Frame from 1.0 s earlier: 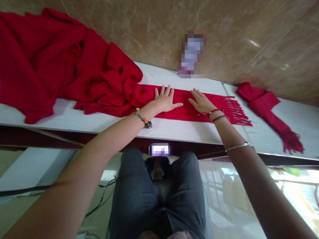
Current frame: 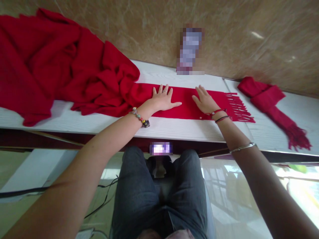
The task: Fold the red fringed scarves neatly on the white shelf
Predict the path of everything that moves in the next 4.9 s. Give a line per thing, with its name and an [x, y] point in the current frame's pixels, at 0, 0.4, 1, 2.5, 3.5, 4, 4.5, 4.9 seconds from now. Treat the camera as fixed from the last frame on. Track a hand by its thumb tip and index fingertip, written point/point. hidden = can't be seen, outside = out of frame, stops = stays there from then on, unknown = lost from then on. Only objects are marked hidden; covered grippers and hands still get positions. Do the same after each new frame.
long red fringed scarf: [185, 104] [185, 104] [185, 104] [185, 104] [185, 104] [184, 101] [167, 100] [161, 101]
right hand: [192, 96]/[194, 87] [195, 98]/[194, 91] [214, 98]/[213, 94] [190, 118]/[186, 108] [196, 107]/[195, 100] [193, 117]/[189, 112] [187, 103]/[185, 93] [193, 108]/[191, 99]

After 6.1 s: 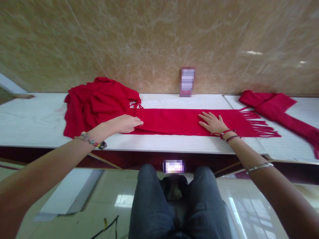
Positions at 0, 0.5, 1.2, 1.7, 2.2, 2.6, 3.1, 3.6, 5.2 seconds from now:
left hand: [136, 127]/[143, 127] [136, 130]/[146, 129] [161, 119]/[160, 112] [165, 116]/[165, 110] [165, 116]/[163, 109] [166, 115]/[163, 108] [165, 116]/[163, 108] [165, 115]/[163, 109] [164, 116]/[167, 111]
right hand: [200, 122]/[198, 115] [202, 121]/[201, 114] [178, 122]/[175, 115] [179, 121]/[176, 115] [170, 116]/[168, 111] [212, 113]/[211, 108] [174, 124]/[174, 116] [219, 117]/[218, 113] [222, 114]/[222, 108]

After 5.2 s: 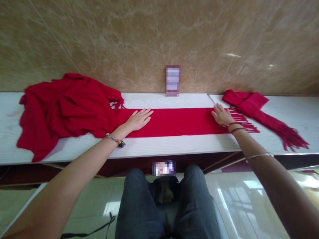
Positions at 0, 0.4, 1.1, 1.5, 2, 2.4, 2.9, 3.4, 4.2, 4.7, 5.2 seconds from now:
long red fringed scarf: [165, 122] [165, 122] [165, 122] [165, 122] [165, 122] [165, 122] [162, 123] [161, 124] [165, 120] [171, 111] [167, 120]
left hand: [150, 117]/[153, 111] [147, 118]/[151, 112] [147, 118]/[150, 112] [144, 119]/[149, 113] [143, 119]/[147, 113] [145, 118]/[148, 113] [154, 113]/[155, 110] [161, 111]/[162, 111] [165, 105]/[166, 104] [182, 85]/[184, 83] unknown
right hand: [207, 114]/[207, 108] [185, 126]/[181, 118] [193, 125]/[189, 117] unknown

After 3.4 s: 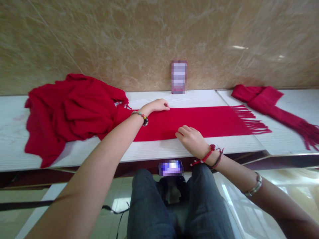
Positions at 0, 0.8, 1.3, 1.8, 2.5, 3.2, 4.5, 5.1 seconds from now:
long red fringed scarf: [168, 123] [173, 120] [180, 110] [175, 119] [174, 118] [164, 117] [168, 111] [173, 119]
left hand: [168, 110]/[168, 110] [171, 104]/[173, 103] [190, 81]/[193, 80] unknown
right hand: [178, 137]/[177, 139] [186, 135]/[182, 134] [222, 119]/[210, 112] [236, 125]/[228, 119] [229, 129]/[221, 123] [234, 125]/[222, 119] [216, 120]/[208, 117] [218, 133]/[208, 129]

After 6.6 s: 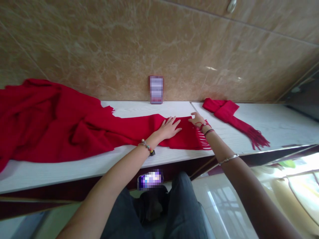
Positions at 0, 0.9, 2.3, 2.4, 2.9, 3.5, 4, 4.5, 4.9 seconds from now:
left hand: [182, 128]/[180, 119] [185, 133]/[182, 123] [185, 139]/[181, 126] [183, 131]/[179, 121] [179, 129]/[170, 119] [180, 130]/[178, 120] [181, 139]/[181, 127] [179, 143]/[184, 140] [177, 127]/[178, 124]
right hand: [190, 118]/[190, 114] [198, 118]/[194, 112] [188, 125]/[187, 119] [187, 122]/[186, 116] [183, 122]/[182, 118] [201, 102]/[198, 100] [181, 118]/[179, 114] [182, 118]/[181, 114] [179, 121]/[179, 114]

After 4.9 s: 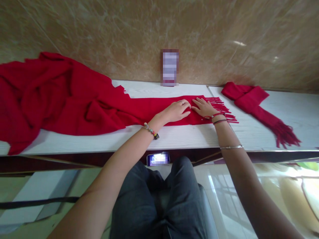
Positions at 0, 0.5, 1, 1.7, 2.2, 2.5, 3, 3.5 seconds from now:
left hand: [189, 113]/[190, 110] [190, 123]/[190, 110] [191, 122]/[189, 107] [182, 111]/[174, 102] [180, 108]/[173, 101] unknown
right hand: [191, 107]/[192, 100] [196, 114]/[193, 106] [200, 110]/[199, 103] [188, 103]/[188, 95] [184, 103]/[183, 95] [184, 104]/[183, 96] [186, 104]/[186, 96] [190, 106]/[190, 100]

